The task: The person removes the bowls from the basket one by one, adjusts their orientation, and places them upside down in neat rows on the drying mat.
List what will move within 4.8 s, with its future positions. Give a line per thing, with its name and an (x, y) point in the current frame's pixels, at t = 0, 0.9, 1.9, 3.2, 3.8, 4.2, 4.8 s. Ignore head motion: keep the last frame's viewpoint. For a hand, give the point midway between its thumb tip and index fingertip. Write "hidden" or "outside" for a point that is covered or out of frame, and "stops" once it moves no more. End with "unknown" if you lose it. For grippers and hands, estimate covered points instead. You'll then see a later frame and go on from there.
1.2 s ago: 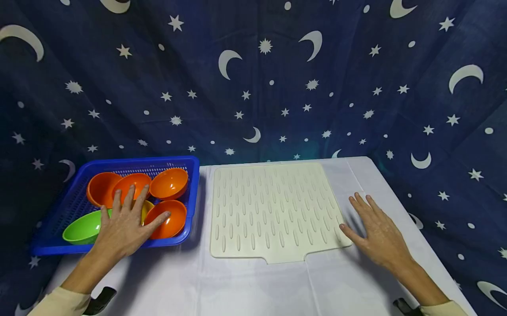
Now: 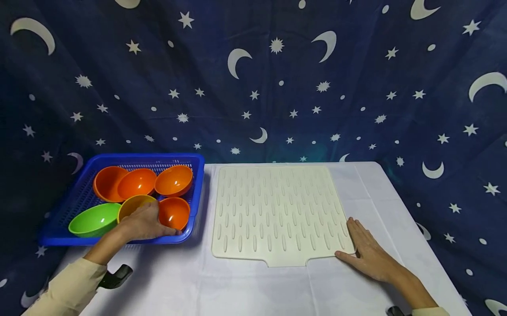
orange plastic bowl: (173, 214) (173, 214) (168, 206) (186, 192) (194, 190) (200, 190) (210, 190)
left hand: (169, 219) (170, 219) (167, 205) (182, 189) (192, 188) (199, 188) (209, 189)

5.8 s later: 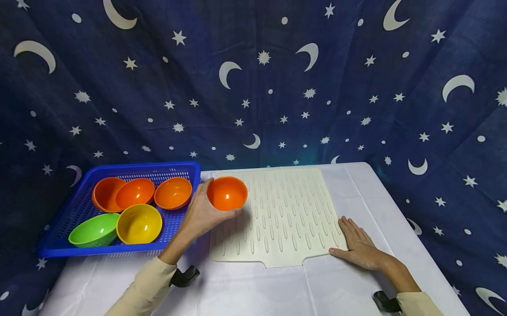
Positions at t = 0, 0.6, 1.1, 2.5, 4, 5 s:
orange plastic bowl: (227, 195) (238, 195) (250, 195) (278, 197) (302, 194) (309, 181)
left hand: (226, 193) (237, 194) (250, 194) (278, 197) (300, 195) (305, 184)
right hand: (338, 235) (337, 235) (338, 235) (338, 235) (321, 194) (326, 182)

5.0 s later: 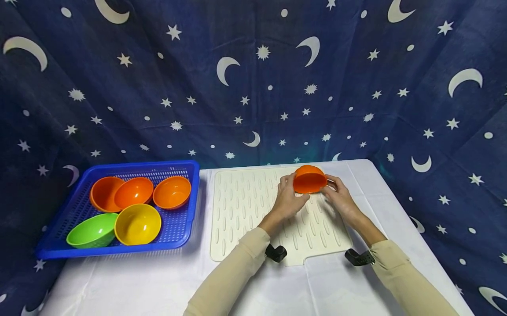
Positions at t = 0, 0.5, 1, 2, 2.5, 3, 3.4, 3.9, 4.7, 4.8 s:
left hand: (305, 183) (305, 185) (299, 189) (311, 206) (315, 208) (311, 202) (311, 202) (302, 212) (210, 194) (201, 195)
right hand: (327, 181) (330, 180) (323, 190) (324, 192) (322, 194) (322, 189) (323, 193) (332, 222) (341, 237) (340, 237)

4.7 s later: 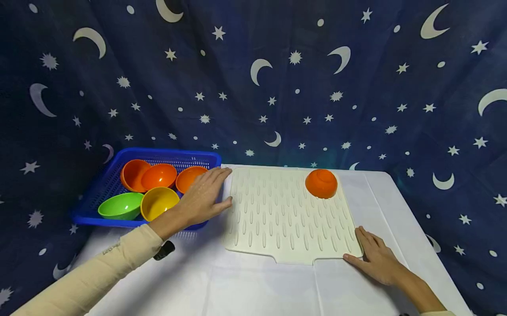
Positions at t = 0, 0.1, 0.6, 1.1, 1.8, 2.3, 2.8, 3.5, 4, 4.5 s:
yellow plastic bowl: (160, 204) (160, 204) (160, 204) (164, 207) (165, 207) (166, 205) (167, 199) (174, 198) (188, 193) (208, 192)
left hand: (232, 184) (224, 185) (176, 197) (165, 209) (168, 205) (172, 204) (169, 200) (176, 198) (192, 192) (212, 194)
right hand: (354, 243) (353, 243) (353, 244) (353, 243) (352, 243) (353, 243) (352, 242) (354, 241) (356, 243) (351, 230)

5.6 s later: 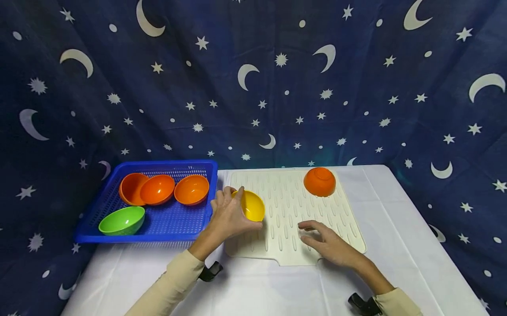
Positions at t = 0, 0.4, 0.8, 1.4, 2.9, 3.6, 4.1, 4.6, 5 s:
yellow plastic bowl: (248, 207) (259, 207) (265, 205) (270, 195) (283, 181) (284, 185) stops
left hand: (255, 206) (266, 206) (272, 204) (280, 194) (280, 185) (278, 191) (286, 205) (279, 202) (270, 195)
right hand: (303, 231) (279, 221) (274, 211) (290, 197) (301, 182) (287, 197) (286, 202) (289, 199) (297, 202)

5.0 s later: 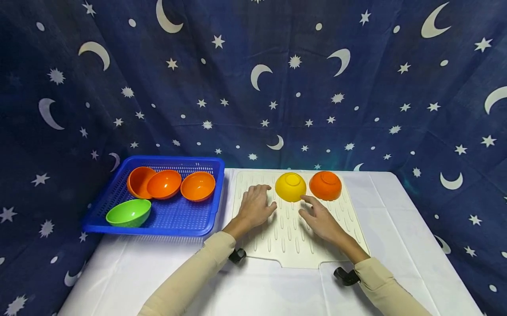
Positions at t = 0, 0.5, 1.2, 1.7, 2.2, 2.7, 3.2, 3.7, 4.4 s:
left hand: (276, 196) (266, 200) (223, 207) (205, 207) (185, 204) (137, 200) (135, 205) (137, 208) (136, 209)
right hand: (303, 204) (323, 225) (363, 243) stops

